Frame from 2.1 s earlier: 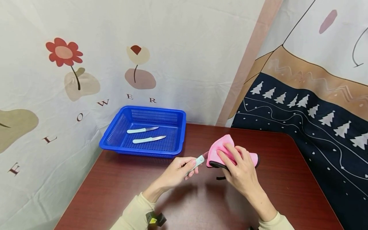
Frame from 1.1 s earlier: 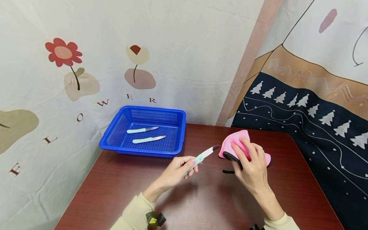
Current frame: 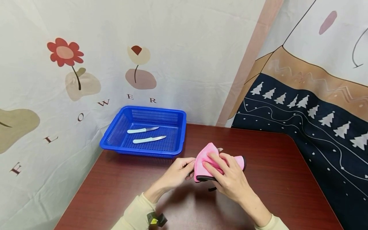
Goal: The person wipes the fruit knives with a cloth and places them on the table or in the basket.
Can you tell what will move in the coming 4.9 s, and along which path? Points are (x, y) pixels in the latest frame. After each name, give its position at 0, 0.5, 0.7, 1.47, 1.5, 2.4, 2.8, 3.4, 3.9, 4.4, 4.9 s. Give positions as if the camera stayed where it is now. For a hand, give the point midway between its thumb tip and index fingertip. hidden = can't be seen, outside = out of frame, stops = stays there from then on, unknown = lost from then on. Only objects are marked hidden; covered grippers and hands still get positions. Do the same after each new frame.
pink cloth with black trim: (214, 164) (222, 157) (228, 154) (242, 148) (242, 148) (215, 165) (215, 164) (224, 156) (232, 152) (243, 148) (235, 151)
right hand: (203, 169) (210, 162) (215, 159) (231, 150) (231, 150) (202, 171) (203, 169) (212, 161) (219, 156) (231, 150) (222, 156)

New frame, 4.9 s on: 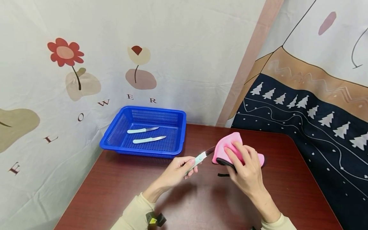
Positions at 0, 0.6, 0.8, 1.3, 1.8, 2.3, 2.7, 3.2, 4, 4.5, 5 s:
fruit knife with pale mint handle: (200, 158) (201, 160) (201, 160) (200, 160) (201, 161) (200, 160) (192, 152) (183, 141) (162, 124) (153, 119) (149, 119)
pink cloth with black trim: (235, 151) (214, 164) (215, 162) (224, 155) (234, 151) (239, 150) (243, 154) (245, 158) (244, 164) (246, 166) (248, 167)
left hand: (192, 165) (192, 166) (192, 166) (192, 167) (193, 166) (192, 166) (185, 158) (172, 147) (150, 128) (140, 121) (138, 121)
right hand: (222, 156) (202, 169) (204, 167) (212, 160) (221, 155) (228, 153) (232, 156) (234, 160) (234, 167) (237, 169) (238, 169)

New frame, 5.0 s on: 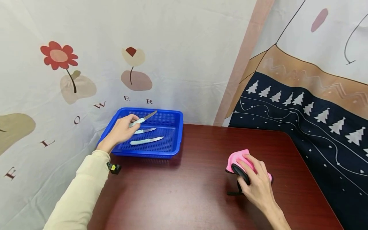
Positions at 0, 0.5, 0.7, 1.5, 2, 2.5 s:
fruit knife with pale mint handle: (142, 120) (149, 142) stops
pink cloth with black trim: (245, 165) (246, 166) (246, 166) (251, 165) (267, 166) (285, 168)
left hand: (134, 122) (135, 121) (136, 118) (147, 123) (157, 136) (168, 154)
right hand: (235, 168) (236, 169) (236, 169) (242, 167) (258, 167) (275, 168)

